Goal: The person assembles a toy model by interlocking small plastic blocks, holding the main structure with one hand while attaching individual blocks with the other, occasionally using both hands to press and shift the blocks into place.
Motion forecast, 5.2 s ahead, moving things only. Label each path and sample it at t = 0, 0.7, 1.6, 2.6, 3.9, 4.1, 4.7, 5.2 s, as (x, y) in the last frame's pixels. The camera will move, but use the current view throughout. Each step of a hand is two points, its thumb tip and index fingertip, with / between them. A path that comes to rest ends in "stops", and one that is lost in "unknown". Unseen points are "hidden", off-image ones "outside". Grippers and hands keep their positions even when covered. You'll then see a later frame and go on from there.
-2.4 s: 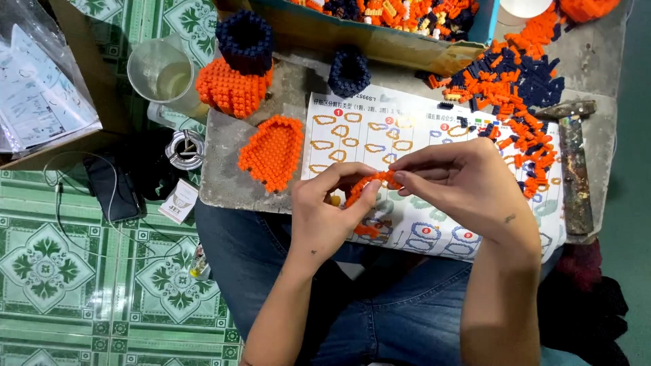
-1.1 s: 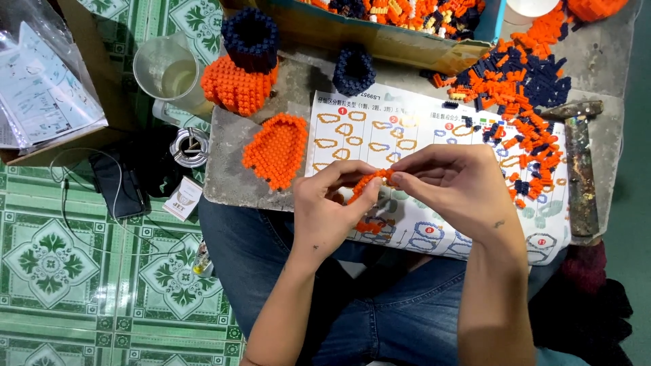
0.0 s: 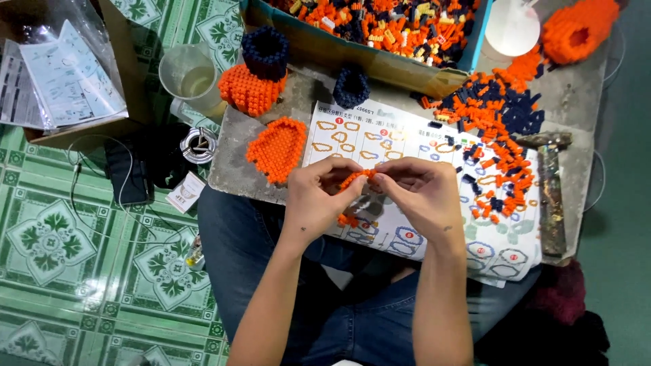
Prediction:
right hand: (374, 180)/(376, 167) (378, 184)/(380, 169) (378, 183)/(374, 168) (375, 177)/(372, 163) (386, 185)/(384, 175) stops

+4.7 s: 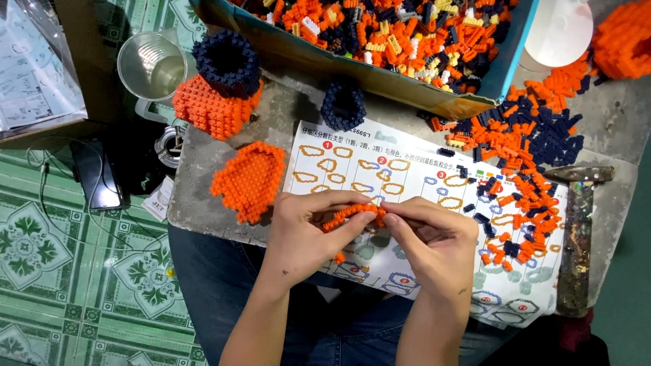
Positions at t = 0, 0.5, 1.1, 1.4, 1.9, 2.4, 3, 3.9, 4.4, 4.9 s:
curved orange block assembly: (349, 212) (348, 212) (345, 213) (344, 213) (335, 200) (344, 194) (342, 195) (344, 198) (342, 201) (338, 200)
left hand: (363, 221)/(364, 202) (363, 219)/(364, 202) (364, 219)/(365, 203) (364, 221)/(364, 204) (356, 197)/(363, 183) (331, 235)/(334, 206) (332, 243)/(332, 215) (330, 256)/(329, 228) (330, 255)/(327, 232) (337, 257)/(326, 233)
right hand: (384, 217)/(381, 204) (383, 215)/(382, 203) (379, 215)/(382, 202) (378, 217)/(381, 202) (387, 199)/(385, 189) (386, 212)/(382, 192) (384, 211)/(379, 194) (379, 215)/(383, 194) (377, 217)/(386, 194) (465, 224)/(472, 205)

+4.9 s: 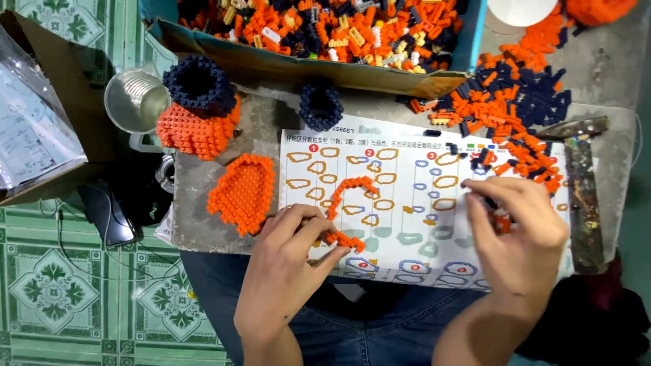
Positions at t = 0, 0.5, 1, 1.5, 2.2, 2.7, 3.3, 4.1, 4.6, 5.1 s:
curved orange block assembly: (337, 196) (334, 203) (335, 204) (341, 201) (348, 204) stops
small orange block: hidden hidden (501, 181) (380, 209) (362, 213) (362, 211) (362, 209) (362, 208) (364, 211) hidden
left hand: (344, 252)/(330, 231) (347, 254)/(336, 239) (343, 238)/(344, 211) (343, 234)/(345, 209) (345, 234)/(344, 209) (345, 235)/(345, 206) (346, 236)/(345, 207) (345, 233)/(345, 205) (342, 228)/(342, 205) (340, 233)/(347, 211)
right hand: (467, 199)/(472, 180) (520, 192)/(519, 167) (503, 191)/(508, 183) (386, 219)/(388, 207) (370, 227)/(369, 215) (370, 225)/(368, 213) (369, 225)/(368, 210) (369, 226)/(365, 210) (374, 230)/(370, 217) (496, 216)/(498, 196)

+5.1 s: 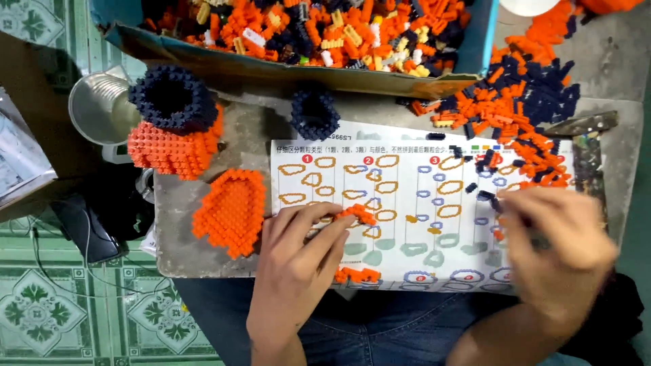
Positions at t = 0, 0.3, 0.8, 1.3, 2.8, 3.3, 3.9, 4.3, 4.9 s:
small orange block: hidden (526, 191) (522, 177) hidden (373, 222) (373, 222) (373, 219) stops
right hand: (509, 213)/(512, 193) (539, 201)/(545, 188) (524, 180)/(540, 167) (404, 239)/(403, 228) (379, 236)/(377, 227) (380, 234)/(379, 226) (380, 237)/(379, 223) stops

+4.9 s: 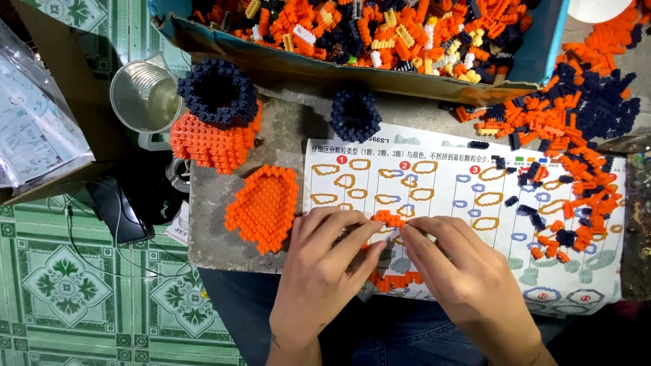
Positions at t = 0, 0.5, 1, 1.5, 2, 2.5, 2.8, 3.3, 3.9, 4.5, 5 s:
small orange block: hidden hidden hidden hidden (589, 184) (567, 192) (508, 208) (416, 232) stops
left hand: (379, 251)/(380, 223) (380, 249)/(379, 223) (376, 248)/(380, 225) (377, 244)/(381, 225) (388, 242)/(390, 224) (393, 242)/(400, 224) stops
right hand: (410, 251)/(406, 230) (412, 252)/(407, 233) (411, 248)/(409, 232) (604, 231)/(612, 215) (593, 205)/(604, 187) (570, 202)/(577, 190) (444, 244)/(442, 233) (424, 244)/(424, 234) (423, 244)/(423, 236) (427, 242)/(424, 232) (427, 242)/(424, 230)

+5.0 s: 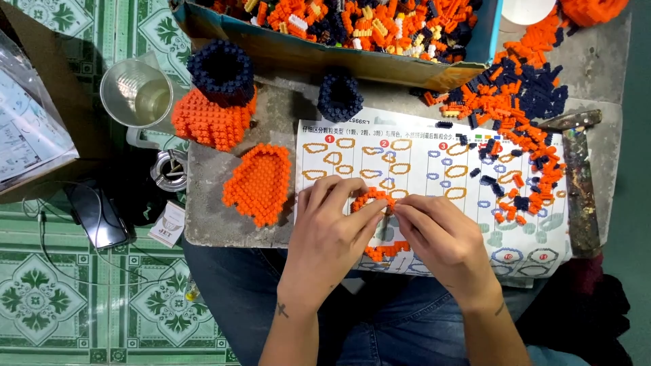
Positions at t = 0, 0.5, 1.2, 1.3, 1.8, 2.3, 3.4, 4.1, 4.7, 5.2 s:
curved orange block assembly: (367, 196) (367, 198) (366, 197) (366, 197) (370, 195) (370, 195) (358, 187) (355, 183) stops
small orange block: (392, 205) (392, 206) (390, 206) (390, 210) (383, 214) (382, 214) hidden hidden hidden hidden
left hand: (376, 218)/(380, 204) (376, 218)/(381, 203) (374, 222)/(381, 202) (369, 221)/(379, 200) (367, 218)/(374, 197) (368, 216)/(373, 197) (350, 238)/(346, 209) (357, 234)/(346, 208) (359, 234)/(349, 205) (361, 237)/(350, 213)
right hand: (401, 218)/(398, 205) (402, 221)/(399, 204) (404, 226)/(399, 208) (401, 227)/(396, 214) (395, 235)/(388, 219) (393, 234)/(386, 222) (401, 219)/(391, 203) (382, 239)/(381, 229) (383, 237)/(380, 227) (502, 214)/(509, 195)

